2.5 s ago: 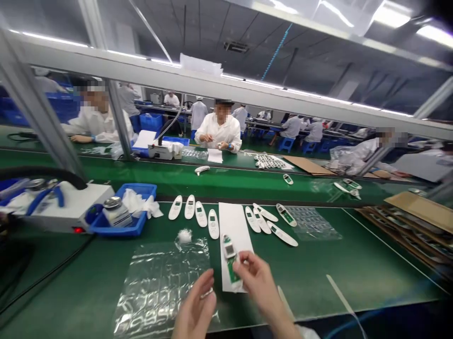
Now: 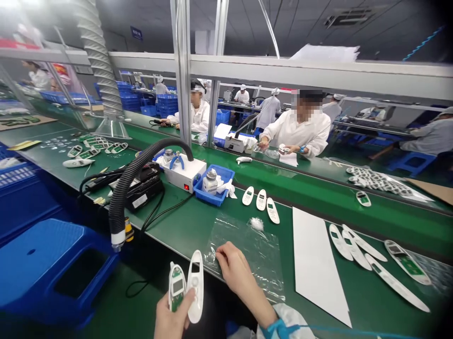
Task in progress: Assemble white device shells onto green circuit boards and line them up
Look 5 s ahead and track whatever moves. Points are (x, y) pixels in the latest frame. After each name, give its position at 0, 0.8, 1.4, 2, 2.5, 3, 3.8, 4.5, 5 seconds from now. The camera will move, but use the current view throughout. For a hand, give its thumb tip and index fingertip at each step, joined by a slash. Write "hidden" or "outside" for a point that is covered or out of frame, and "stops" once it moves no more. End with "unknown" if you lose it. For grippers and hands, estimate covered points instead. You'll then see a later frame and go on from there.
white device body with green circuit board: (176, 286) (189, 282) (190, 284) (114, 296) (108, 287) (113, 292) (192, 272) (289, 321) (310, 268)
white device front shell: (195, 285) (209, 286) (211, 288) (146, 273) (143, 269) (145, 276) (199, 274) (267, 327) (287, 276)
left hand: (197, 285)/(188, 306) (209, 281)/(202, 293) (209, 283)/(202, 297) (104, 281)/(127, 279) (100, 270)/(121, 276) (105, 277)/(128, 280) (200, 269)/(199, 260) unknown
right hand: (220, 252)/(217, 258) (213, 260)/(215, 271) (211, 267)/(220, 270) (131, 262)/(132, 274) (128, 253)/(124, 275) (132, 259)/(127, 279) (192, 288)/(189, 268) (309, 330)/(281, 315) (319, 248)/(314, 248)

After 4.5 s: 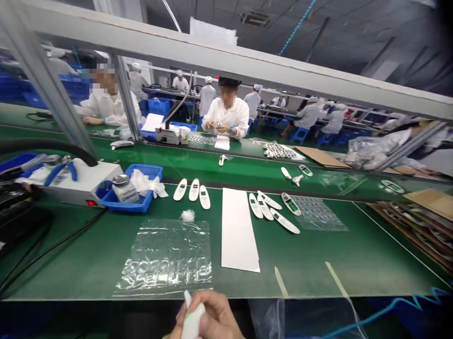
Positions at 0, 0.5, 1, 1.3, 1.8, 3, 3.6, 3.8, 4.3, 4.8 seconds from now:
white device body with green circuit board: (191, 320) (222, 247) (220, 248) (217, 255) (213, 258) (225, 174) hidden hidden hidden hidden
white device front shell: (195, 322) (226, 252) (223, 252) (218, 256) (215, 259) (225, 172) hidden hidden hidden hidden
right hand: (204, 321)/(189, 315) (238, 221)/(235, 222) (242, 217)/(243, 222) (224, 241)/(225, 248) (219, 238)/(219, 246) (227, 173)/(224, 173) (185, 222)/(183, 219) (191, 215)/(190, 216) (186, 220)/(185, 219) (198, 205)/(194, 206)

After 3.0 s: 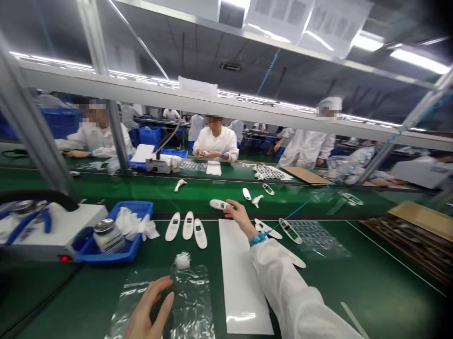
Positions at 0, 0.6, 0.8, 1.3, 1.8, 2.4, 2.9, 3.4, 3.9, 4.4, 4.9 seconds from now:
left hand: (167, 289)/(170, 283) (173, 300)/(175, 276) (173, 302)/(174, 275) (172, 298)/(174, 277) (176, 300)/(176, 276) (172, 302)/(173, 276) (173, 302)/(174, 277) (173, 303)/(174, 278) (166, 291)/(169, 275) unknown
right hand: (222, 204)/(219, 204) (180, 269)/(177, 266) (186, 259)/(185, 262) (180, 266)/(179, 265) (194, 245)/(190, 247) (176, 262)/(173, 262) (176, 264)/(174, 267) (191, 241)/(191, 246) (302, 279)/(301, 278) outside outside

